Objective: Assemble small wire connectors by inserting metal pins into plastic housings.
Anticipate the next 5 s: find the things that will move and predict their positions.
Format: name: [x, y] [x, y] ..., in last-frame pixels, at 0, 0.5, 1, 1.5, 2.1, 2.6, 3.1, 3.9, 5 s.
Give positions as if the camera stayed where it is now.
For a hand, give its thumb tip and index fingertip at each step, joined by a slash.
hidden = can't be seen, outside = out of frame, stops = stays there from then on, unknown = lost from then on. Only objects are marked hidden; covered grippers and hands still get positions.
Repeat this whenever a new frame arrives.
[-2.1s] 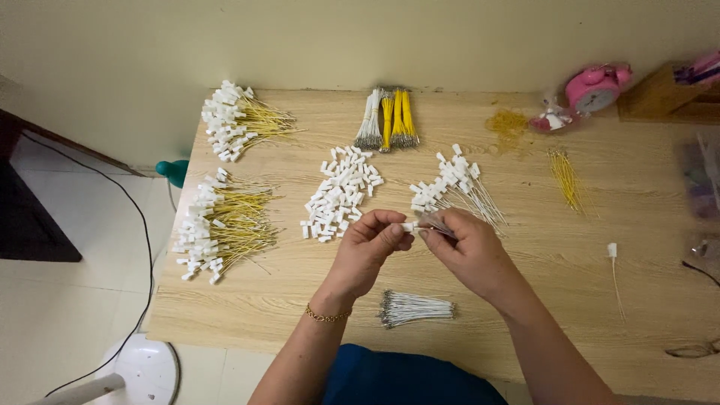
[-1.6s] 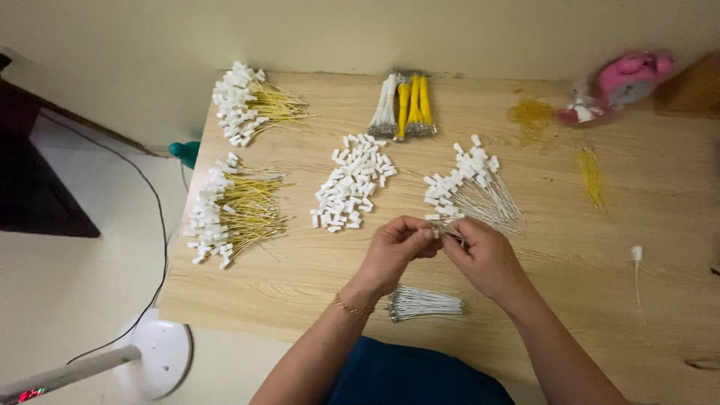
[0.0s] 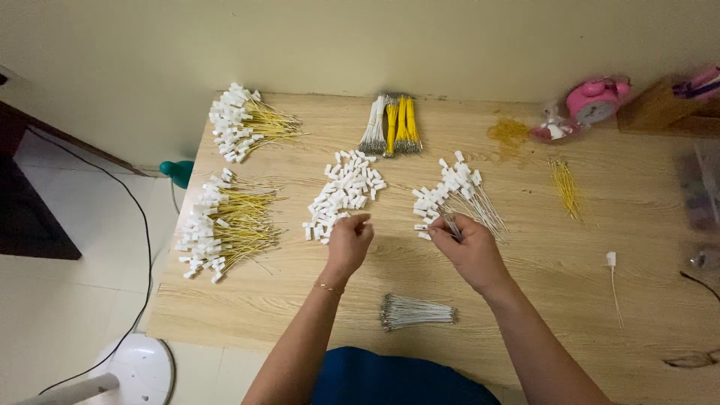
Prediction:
bunch of white wires with metal pins: [451, 225] [443, 230] [439, 233] [436, 232] [433, 236] [442, 221] [432, 230] [435, 226] [434, 238]
white plastic connector housing: hidden [403, 218] [409, 220] [414, 227] [422, 244] [427, 251] [444, 271] stops
white plastic connector housing: hidden hidden hidden hidden hidden [405, 219] [406, 221] [408, 226] [416, 230]
left hand: [371, 231]/[370, 221] [392, 216]/[397, 209] [402, 221]/[401, 209] [414, 230]/[409, 222] [358, 230]/[361, 224] [407, 225]/[408, 213] [409, 228]/[411, 222] [400, 223]/[406, 217] [412, 228]/[412, 232]

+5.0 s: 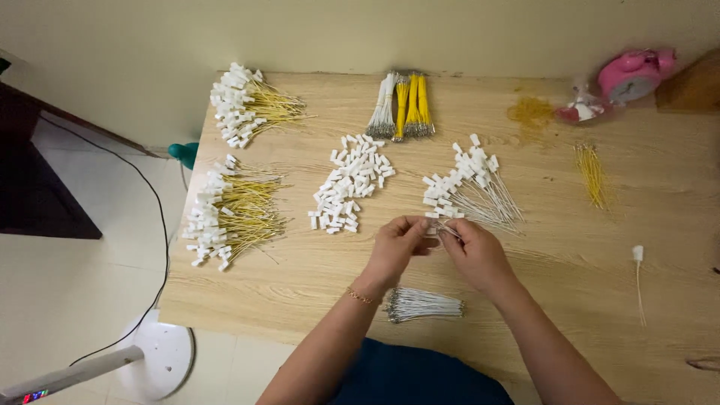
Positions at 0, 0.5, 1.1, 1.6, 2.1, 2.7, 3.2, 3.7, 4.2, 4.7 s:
bunch of white wires with metal pins: [450, 231] [459, 226] [447, 224] [452, 222] [451, 226] [460, 229] [462, 232] [453, 236] [461, 226] [463, 259]
white plastic connector housing: hidden hidden hidden [410, 210] [427, 221] [420, 213] [429, 219] [435, 230] [443, 238] [443, 238]
left hand: [427, 221]/[426, 223] [352, 217]/[346, 212] [358, 219]/[355, 212] [409, 216]/[411, 197] [426, 225]/[428, 219] [407, 212]/[414, 205] [414, 217]/[417, 216] [427, 228]/[422, 229] [367, 225]/[358, 215] [379, 226]/[374, 216]
right hand: [444, 239]/[444, 234] [461, 233]/[459, 229] [447, 232]/[444, 222] [440, 235]/[442, 231] [439, 239]/[442, 233] [446, 238]/[445, 235] [447, 236]/[446, 233] [444, 242]/[446, 243] [461, 235]/[461, 236] [461, 276]/[469, 272]

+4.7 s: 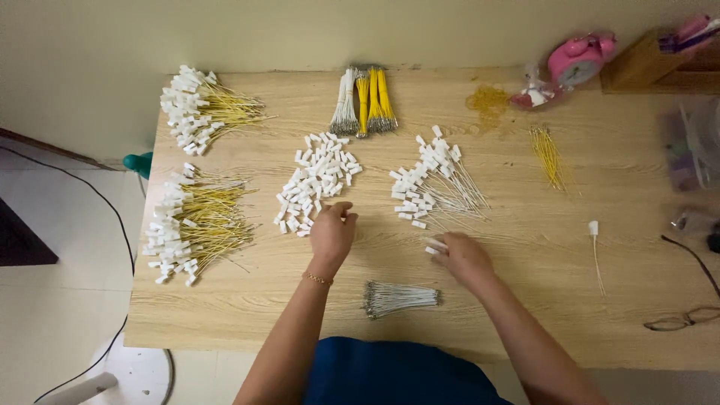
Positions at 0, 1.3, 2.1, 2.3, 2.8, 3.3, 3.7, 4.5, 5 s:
bunch of white wires with metal pins: [439, 243] [421, 199] [421, 198] [422, 197] [421, 205] [430, 203] [427, 204] [426, 203] [433, 192]
white plastic connector housing: [432, 251] [412, 234] stops
left hand: [354, 217]/[349, 207] [390, 199]/[395, 193] [393, 200]/[398, 200] [392, 201]/[396, 200] [395, 199]/[400, 201] [389, 198]/[394, 193] [376, 193]/[383, 185] [393, 197]/[393, 191] [329, 233]/[326, 229]
right hand: [438, 259]/[445, 255] [410, 210]/[405, 207] [415, 202]/[408, 205] [413, 207]/[410, 206] [410, 215]/[411, 211] [412, 209]/[409, 205] [417, 214]/[412, 214] [417, 211]/[415, 209] [436, 197]/[435, 197]

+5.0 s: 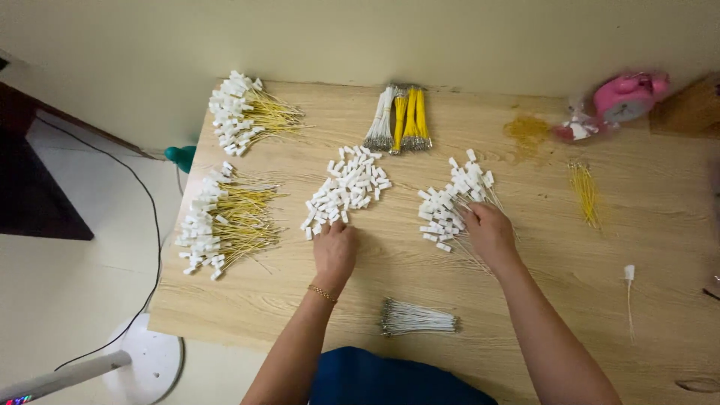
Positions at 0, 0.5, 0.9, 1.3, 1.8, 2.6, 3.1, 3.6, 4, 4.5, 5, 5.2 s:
bunch of white wires with metal pins: [465, 208] [465, 208] [452, 210] [465, 222] [467, 224] [461, 221] [464, 211] [465, 209] [460, 224] stops
left hand: [355, 238]/[352, 234] [397, 210]/[399, 206] [425, 207]/[423, 200] [416, 206]/[418, 192] [419, 209]/[422, 191] [432, 220]/[432, 205] [339, 243]/[342, 239] [361, 232]/[357, 229] [413, 210]/[420, 209] [427, 219]/[431, 218] [406, 207]/[414, 208] [405, 206]/[413, 207]
right hand: [468, 213]/[466, 213] [458, 216]/[458, 219] [453, 222]/[446, 219] [451, 230]/[450, 229] [450, 232]/[453, 231] [451, 227]/[451, 227] [460, 216]/[459, 217] [458, 222]/[454, 220] [443, 236]/[442, 231] [447, 234]/[445, 229] [452, 230]/[447, 230] [448, 232]/[446, 239]

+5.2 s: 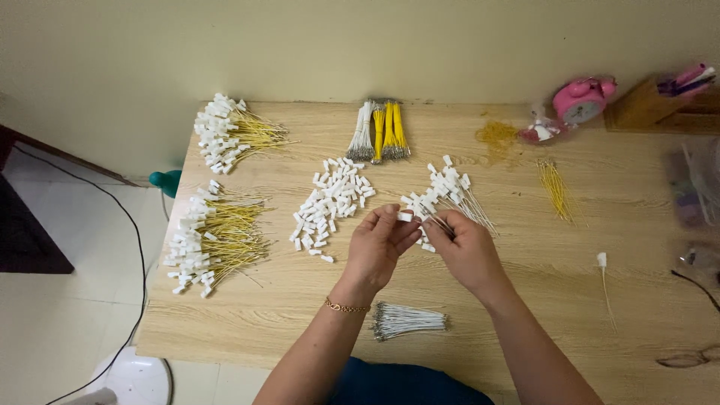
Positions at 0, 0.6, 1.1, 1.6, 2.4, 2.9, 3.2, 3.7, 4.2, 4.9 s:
white plastic connector housing: [327, 258] [327, 258] [327, 258] [327, 258] [373, 239] [406, 226] [407, 227] [406, 225] [413, 226] hidden
left hand: [388, 208]/[395, 210] [393, 211]/[398, 211] [397, 213]/[400, 220] [399, 225]/[393, 223] [363, 235]/[359, 234] [397, 228]/[396, 223] [406, 227]/[408, 218] [401, 224]/[404, 215] [404, 224]/[407, 219] [366, 227]/[360, 217]
right hand: [428, 228]/[427, 236] [428, 232]/[425, 232] [427, 232]/[429, 226] [431, 222]/[434, 221] [435, 226]/[431, 216] [429, 234]/[426, 224] [425, 235]/[423, 228] [429, 234]/[428, 233] [428, 234]/[423, 231] [443, 232]/[438, 233]

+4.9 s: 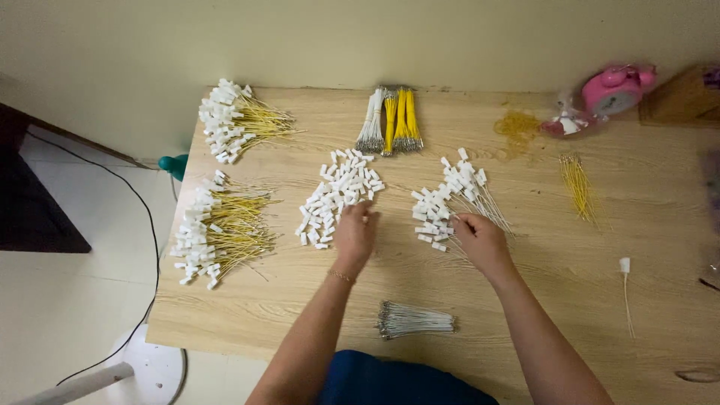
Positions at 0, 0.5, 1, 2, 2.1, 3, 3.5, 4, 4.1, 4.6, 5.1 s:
bunch of white wires with metal pins: [462, 222] [471, 212] [445, 221] [449, 216] [455, 218] [469, 226] [458, 228] [451, 227] [450, 226] [463, 216] [462, 213]
left hand: [377, 215]/[371, 204] [372, 208]/[370, 201] [430, 215]/[432, 210] [424, 210]/[429, 212] [420, 210]/[429, 209] [421, 217]/[427, 210] [413, 211]/[423, 211] [425, 216]/[427, 220] [425, 216]/[428, 219] [374, 202]/[366, 196] [406, 202]/[406, 190]
right hand: [459, 226]/[454, 226] [469, 221]/[460, 202] [445, 231]/[442, 222] [442, 224]/[445, 218] [443, 228]/[444, 221] [455, 232]/[452, 228] [451, 231]/[445, 227] [449, 234]/[447, 234] [448, 235]/[448, 235] [459, 224]/[456, 219] [456, 220]/[450, 215]

